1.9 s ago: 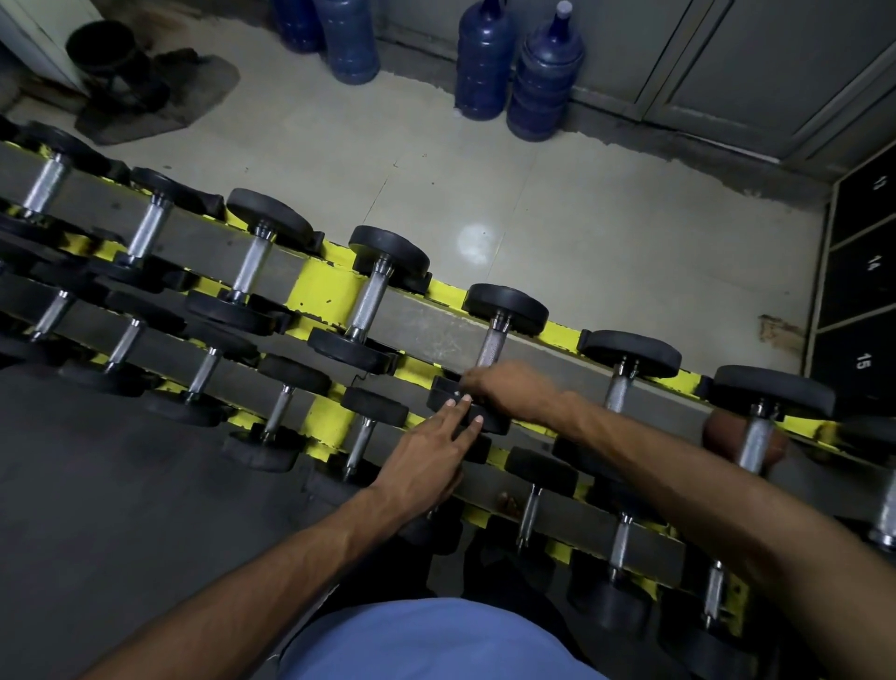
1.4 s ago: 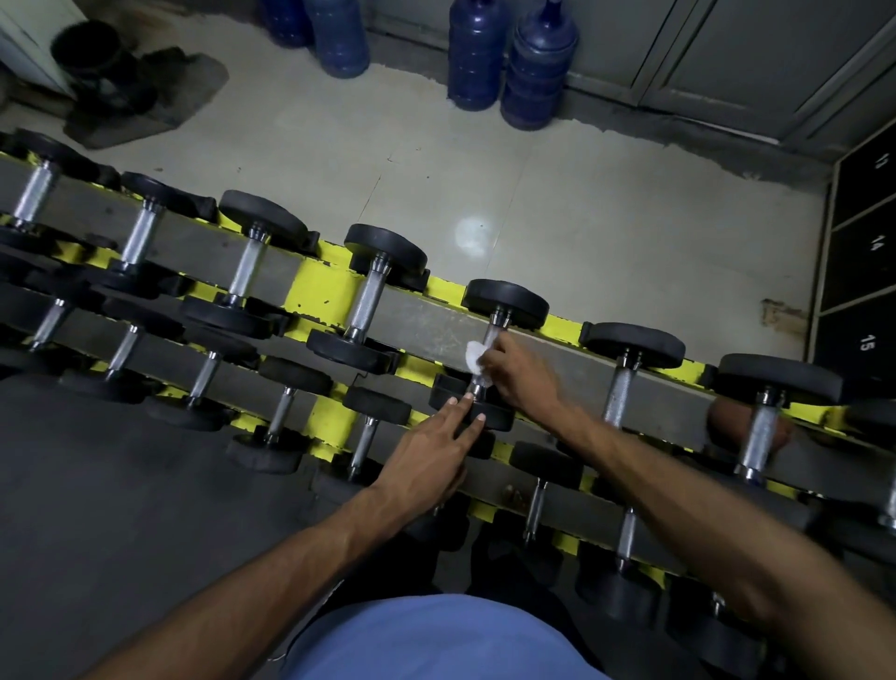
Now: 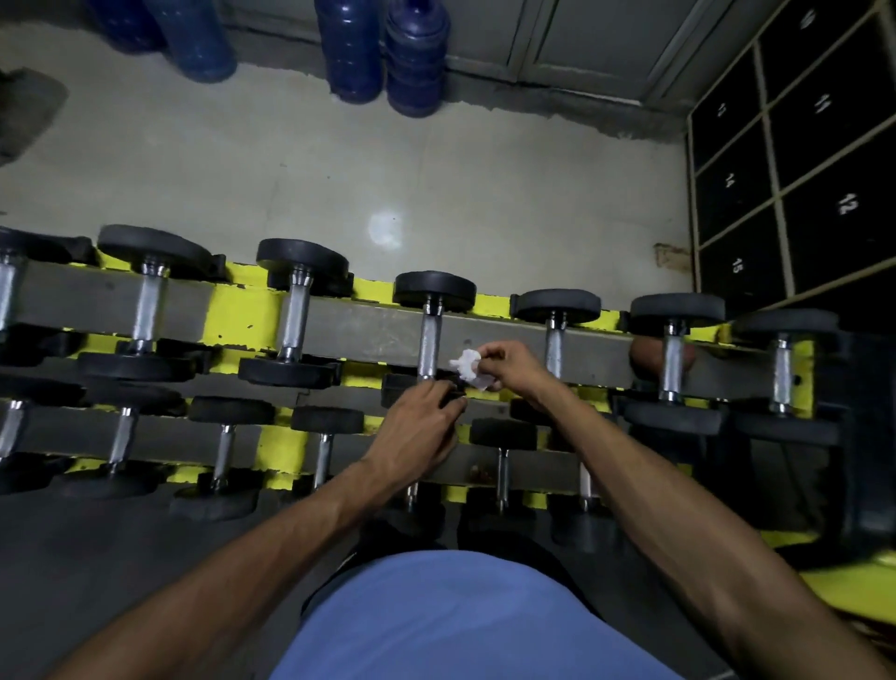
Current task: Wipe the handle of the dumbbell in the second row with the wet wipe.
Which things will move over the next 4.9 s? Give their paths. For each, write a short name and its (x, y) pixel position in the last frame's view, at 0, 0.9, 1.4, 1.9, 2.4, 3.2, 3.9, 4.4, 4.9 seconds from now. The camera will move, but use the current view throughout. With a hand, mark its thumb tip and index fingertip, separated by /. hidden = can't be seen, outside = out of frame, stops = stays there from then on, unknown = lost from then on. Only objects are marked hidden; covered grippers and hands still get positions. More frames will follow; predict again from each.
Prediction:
white wet wipe: (470, 369) (550, 386) (553, 363) (563, 387) (558, 388) (543, 347) (563, 358) (566, 333) hidden
left hand: (450, 433)/(460, 400) (572, 456)/(582, 401) (572, 456)/(588, 399) (565, 452)/(587, 398) (564, 453)/(582, 401) (565, 453)/(579, 403) (557, 453)/(575, 404) stops
right hand: (480, 367)/(473, 367) (564, 385)/(550, 378) (576, 362)/(561, 360) (570, 391)/(570, 391) (560, 396)/(569, 391) (557, 351)/(552, 346) (566, 365)/(556, 361) (568, 331)/(571, 336) (545, 371)/(543, 365)

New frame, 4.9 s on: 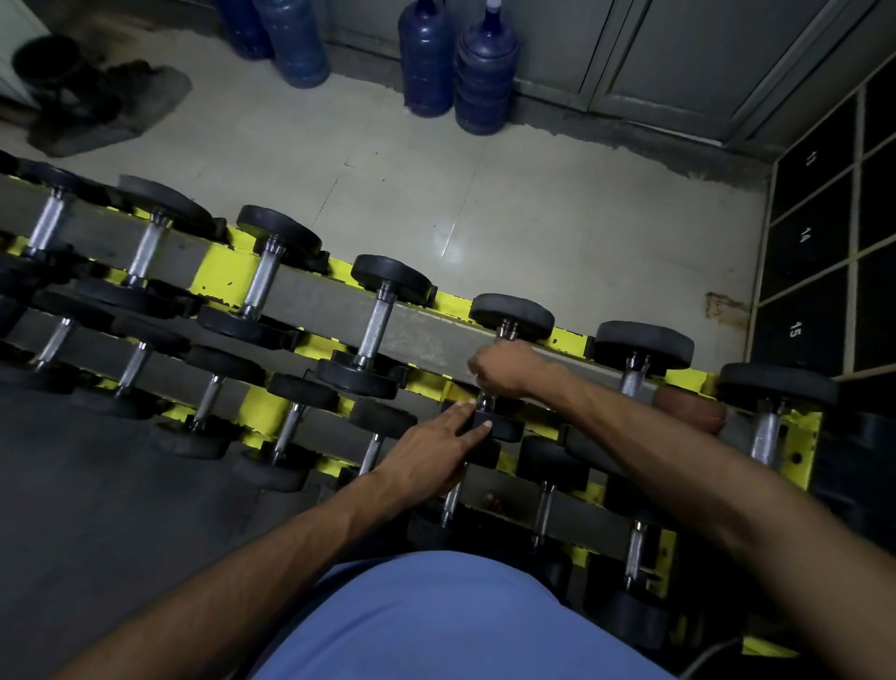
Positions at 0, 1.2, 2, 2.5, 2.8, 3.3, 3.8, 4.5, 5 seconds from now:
white wet wipe: hidden (503, 377) (515, 358) (517, 352) (515, 357) (497, 339) (484, 336) (482, 388) (506, 351)
right hand: (481, 376)/(484, 371) (508, 376)/(507, 368) (513, 364)/(511, 351) (518, 358)/(515, 343) (517, 354)/(518, 347) (513, 355)/(501, 335) (489, 358)/(491, 354) (486, 385)/(482, 378) (511, 357)/(513, 358)

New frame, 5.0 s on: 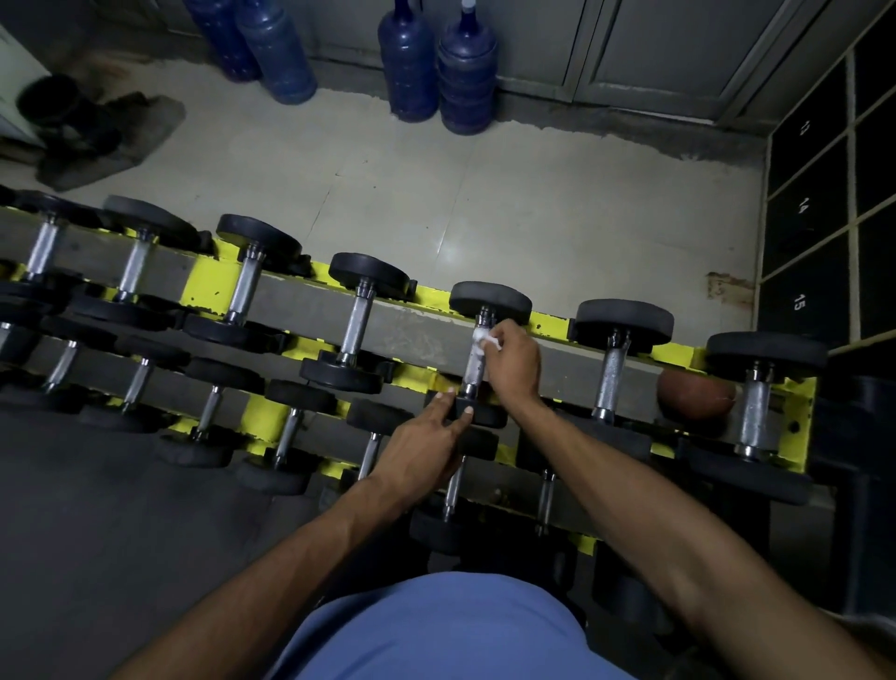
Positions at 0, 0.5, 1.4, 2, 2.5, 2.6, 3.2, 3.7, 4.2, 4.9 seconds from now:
white wet wipe: (484, 338) (469, 333) (468, 328) (465, 353) (462, 375) (468, 379) (469, 332) (469, 343) (481, 386) (483, 362)
right hand: (489, 344)/(491, 344) (493, 326)/(469, 321) (480, 338)/(476, 326) (458, 384)/(462, 388) (466, 376)/(466, 369) (474, 383)/(477, 377) (495, 334)/(476, 325) (492, 344)/(476, 343) (480, 389)/(482, 393) (486, 359)/(486, 358)

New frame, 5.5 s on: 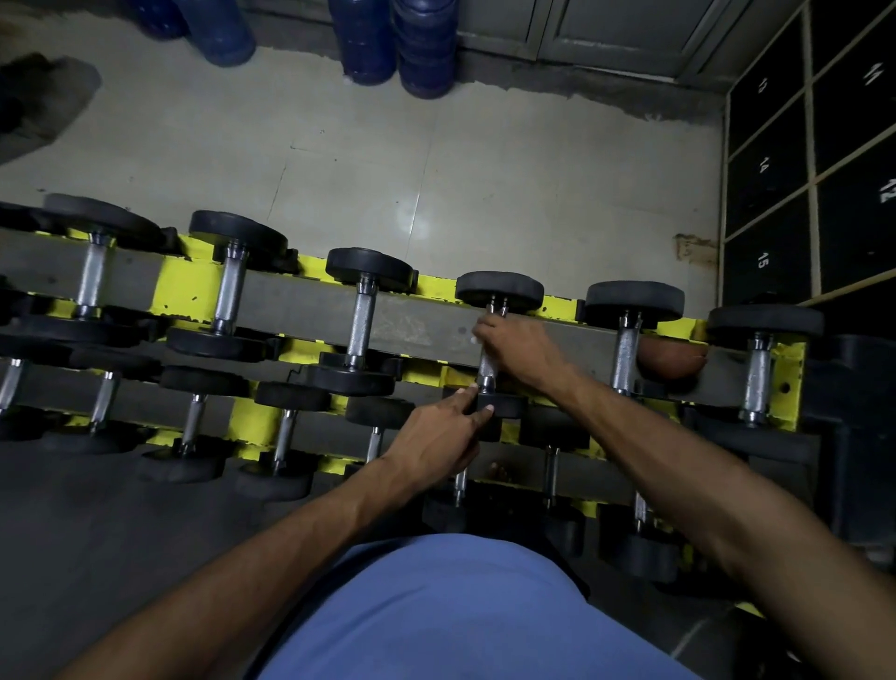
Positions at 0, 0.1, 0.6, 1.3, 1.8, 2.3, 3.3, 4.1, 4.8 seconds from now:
white wet wipe: (479, 335) (478, 341) (477, 374) (483, 326) (482, 321) (482, 322) hidden (631, 342) (644, 336)
left hand: (479, 432)/(495, 394) (475, 435)/(493, 394) (452, 450)/(484, 399) (441, 454)/(485, 401) (441, 453)/(485, 400) (454, 452)/(485, 399) (637, 481)/(643, 423) (645, 471)/(657, 407) (632, 468)/(653, 408)
right hand: (492, 345)/(482, 336) (480, 367)/(481, 363) (480, 378)/(482, 375) (509, 342)/(494, 332) (488, 338)/(482, 329) (494, 333)/(482, 326) (621, 386)/(610, 379) (635, 341)/(638, 338) (640, 332)/(647, 324)

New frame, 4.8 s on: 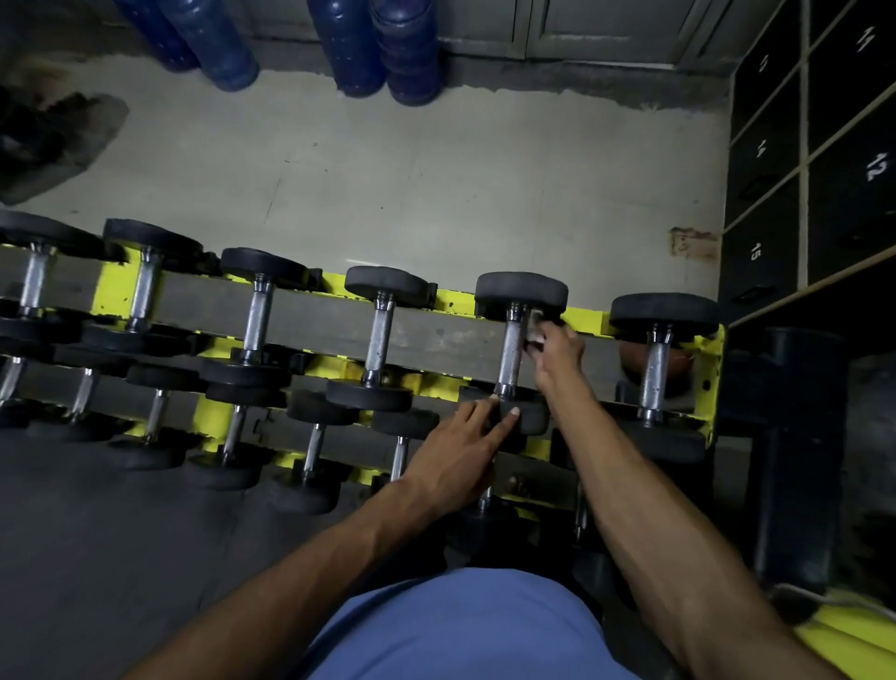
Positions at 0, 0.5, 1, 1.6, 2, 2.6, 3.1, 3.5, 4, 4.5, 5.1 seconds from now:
white wet wipe: (535, 328) (497, 338) (496, 364) (499, 380) (523, 386) (496, 379) (501, 385) (508, 375) (517, 364) (526, 353) (530, 331)
right hand: (533, 324)/(536, 316) (502, 340)/(504, 337) (501, 357)/(500, 358) (506, 380)/(507, 374) (525, 388)/(528, 393) (512, 394)/(503, 388) (506, 390)/(512, 387) (500, 384)/(497, 386) (490, 381)/(495, 384) (524, 366)/(513, 353) (524, 324)/(529, 318)

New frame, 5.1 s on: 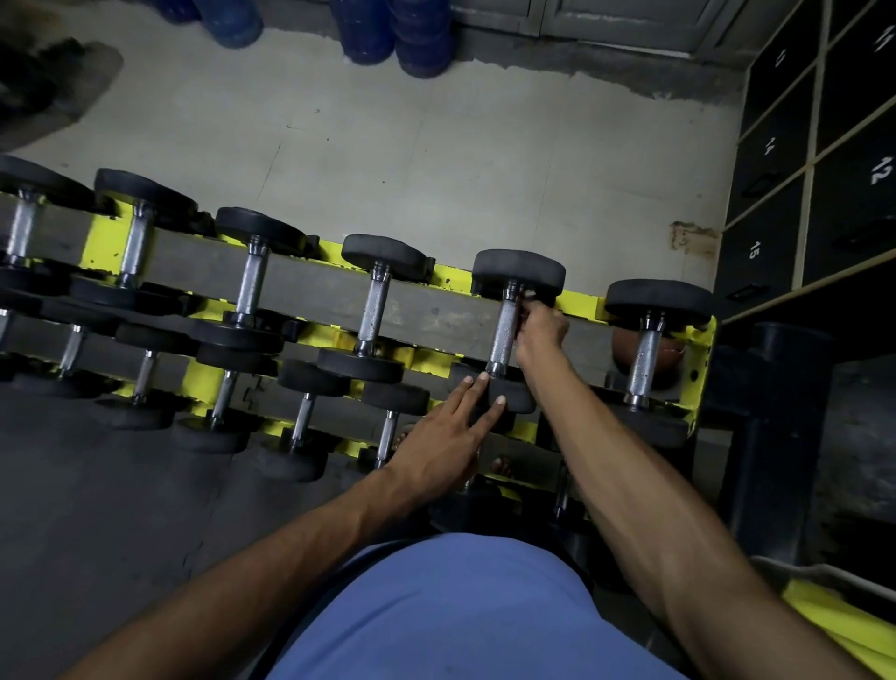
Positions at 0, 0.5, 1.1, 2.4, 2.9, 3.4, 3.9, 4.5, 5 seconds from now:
white wet wipe: (525, 311) (499, 320) (488, 346) (517, 344) (523, 309) hidden hidden hidden (493, 345)
right hand: (520, 305)/(524, 298) (515, 328)/(502, 311) (499, 338)/(495, 339) (523, 352)/(515, 353) (525, 306)/(526, 309) (514, 331)/(503, 318) (529, 306)/(490, 299) (496, 317)/(493, 315) (491, 352)/(500, 346)

